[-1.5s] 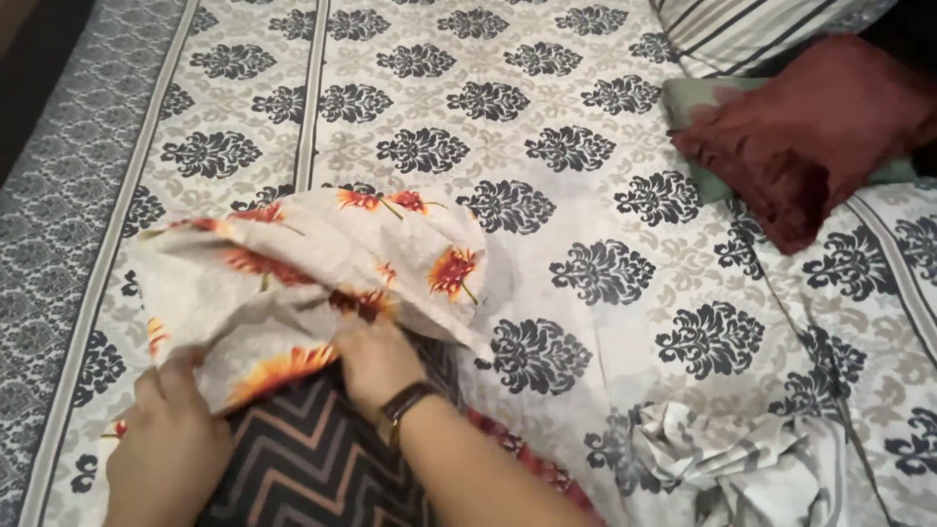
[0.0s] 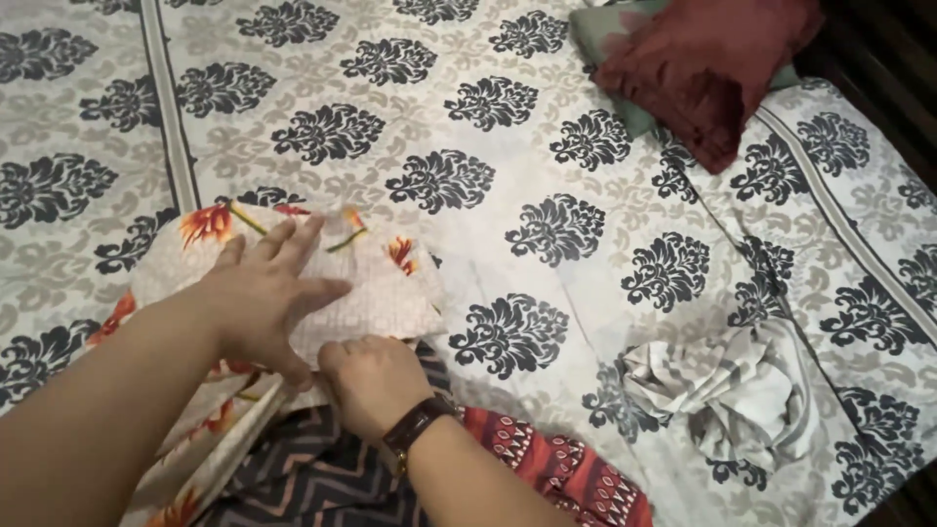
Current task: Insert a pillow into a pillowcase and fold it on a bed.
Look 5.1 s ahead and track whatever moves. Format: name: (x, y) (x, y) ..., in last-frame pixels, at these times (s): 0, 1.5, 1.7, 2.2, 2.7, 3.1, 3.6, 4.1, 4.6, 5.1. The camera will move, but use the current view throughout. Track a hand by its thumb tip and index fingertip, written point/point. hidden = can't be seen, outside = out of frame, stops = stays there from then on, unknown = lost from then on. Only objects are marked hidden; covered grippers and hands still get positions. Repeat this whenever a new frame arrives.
white pillowcase with orange flowers: (286, 315) (261, 291) (239, 306) (298, 338) (340, 326) (338, 329) (337, 317) (308, 352) (291, 345) (384, 311)
dark chevron-patterned pillow: (315, 468) (381, 455) (395, 474) (438, 480) (437, 507) (422, 512) (342, 523) outside outside outside
left hand: (292, 390)/(343, 280) (382, 381)/(372, 356) (373, 423)/(371, 415) (422, 387)/(418, 348) (449, 439)/(452, 432) (420, 449)/(427, 441) (249, 453)/(265, 425) outside/(208, 499) (177, 522)/(186, 510) (364, 445)/(370, 410)
right hand: (327, 377)/(335, 372) (405, 356)/(402, 330) (416, 326)/(410, 312) (448, 357)/(443, 339) (493, 426)/(491, 427) (471, 415)/(471, 393) (408, 443)/(404, 439) (270, 516)/(273, 504) outside/(254, 508) (318, 389)/(319, 371)

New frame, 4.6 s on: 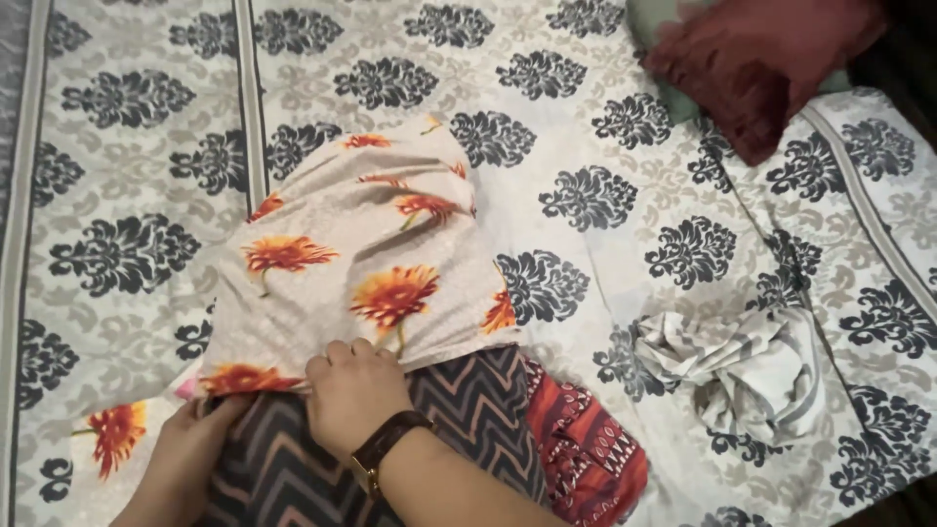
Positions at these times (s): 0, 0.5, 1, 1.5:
white pillowcase with orange flowers: (359, 263) (454, 228) (489, 203) (551, 203)
dark chevron-patterned pillow: (373, 446) (431, 443) (482, 430) (513, 434)
left hand: (242, 400)/(247, 396) (418, 346)/(425, 319) (454, 294)/(468, 287) (492, 319)/(484, 286)
right hand: (315, 394)/(321, 380) (397, 274)/(398, 263) (533, 352)/(521, 339) (540, 343)/(543, 321)

